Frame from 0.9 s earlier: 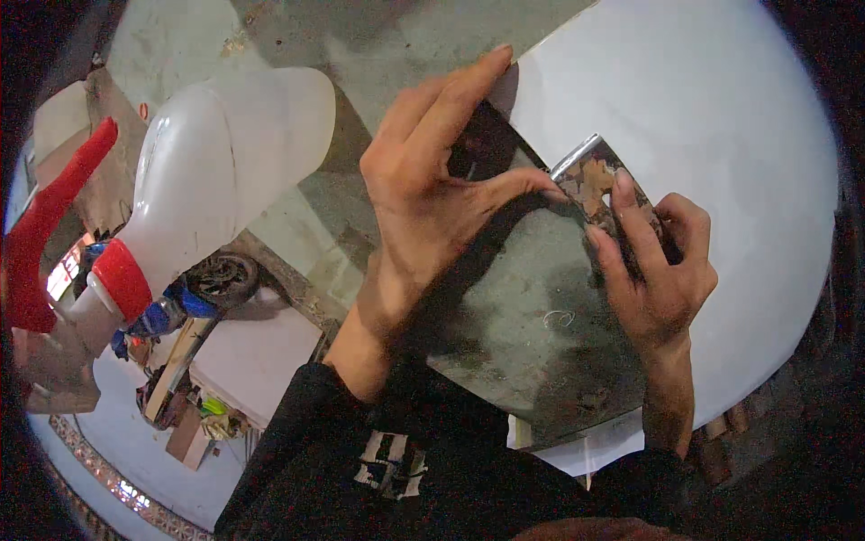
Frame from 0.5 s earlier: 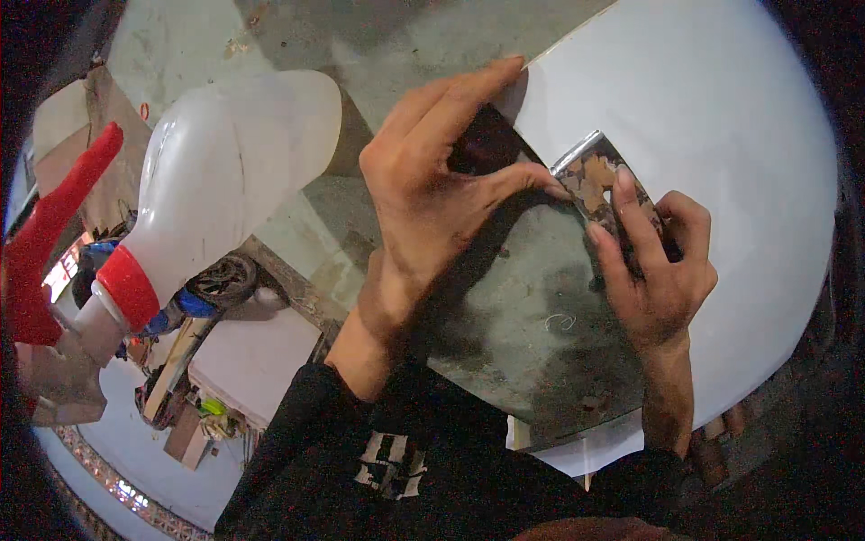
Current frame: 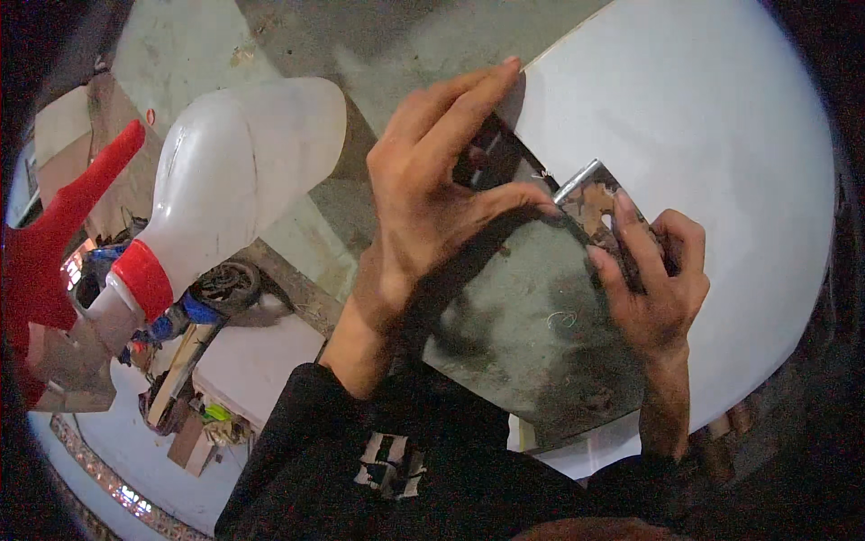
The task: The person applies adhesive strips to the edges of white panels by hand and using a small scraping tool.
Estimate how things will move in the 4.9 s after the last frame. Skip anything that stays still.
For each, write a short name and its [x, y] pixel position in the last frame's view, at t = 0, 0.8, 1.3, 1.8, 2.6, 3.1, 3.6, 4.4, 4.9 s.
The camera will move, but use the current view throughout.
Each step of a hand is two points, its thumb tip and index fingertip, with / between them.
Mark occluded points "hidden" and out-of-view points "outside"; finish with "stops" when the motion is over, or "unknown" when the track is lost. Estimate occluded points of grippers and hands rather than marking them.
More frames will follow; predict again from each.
small worn hand plane: [612, 225] [580, 173] [647, 221] [450, 326] [427, 323] stops
white spray bottle with red trigger: [196, 223] [196, 223] [196, 223] [196, 223] [387, 386] [545, 478] [601, 488] [213, 430] [81, 219]
small stained rag: hidden hidden hidden [600, 417] [588, 407] [602, 463] [648, 446] [668, 330] [657, 257]
left hand: [546, 196]/[509, 64] [527, 165]/[486, 75] [497, 133]/[477, 75] [323, 254]/[223, 214] [413, 350]/[514, 297] [572, 453]/[546, 424] [638, 460]/[623, 429] [99, 252]/[125, 93] [115, 150]/[115, 94]
right hand: [599, 249]/[622, 193] [577, 207]/[585, 146] [620, 239]/[653, 184] [453, 313]/[457, 283] [591, 393]/[602, 384] [596, 431]/[620, 430] [637, 427]/[652, 416] [631, 324]/[663, 315] [616, 264]/[661, 252]

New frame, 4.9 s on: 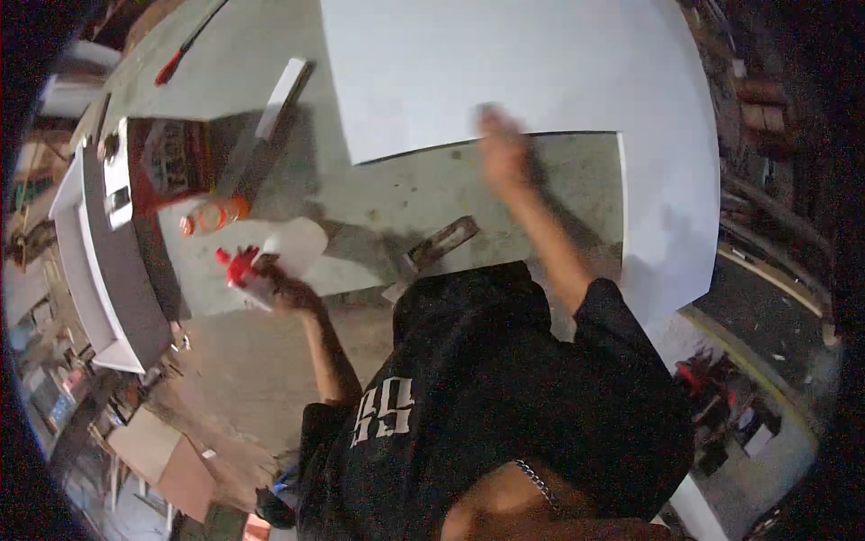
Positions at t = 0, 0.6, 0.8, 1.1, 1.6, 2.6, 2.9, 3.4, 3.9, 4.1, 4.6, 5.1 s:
small stained rag: [488, 114] [414, 133] [592, 120] [373, 159] [421, 134] [532, 127] [501, 129] [514, 123] [410, 147] [616, 128] [627, 216] hidden
left hand: [262, 269]/[242, 258] [326, 245]/[279, 243] [345, 265]/[287, 263] [359, 300]/[329, 285] [390, 239]/[380, 221] [380, 156]/[352, 141] [380, 159]/[350, 143] [377, 161]/[351, 141] [373, 158]/[343, 139] [365, 157]/[336, 139] [353, 166]/[328, 147] [344, 161]/[322, 141]
right hand: [495, 138]/[497, 108] [446, 147]/[426, 126] [582, 128]/[581, 107] [411, 168]/[386, 155] [439, 153]/[422, 141] [540, 148]/[518, 131] [531, 152]/[507, 134] [534, 148]/[516, 125] [426, 161]/[408, 151] [601, 140]/[594, 115] [622, 230]/[618, 213] [604, 361]/[603, 347]

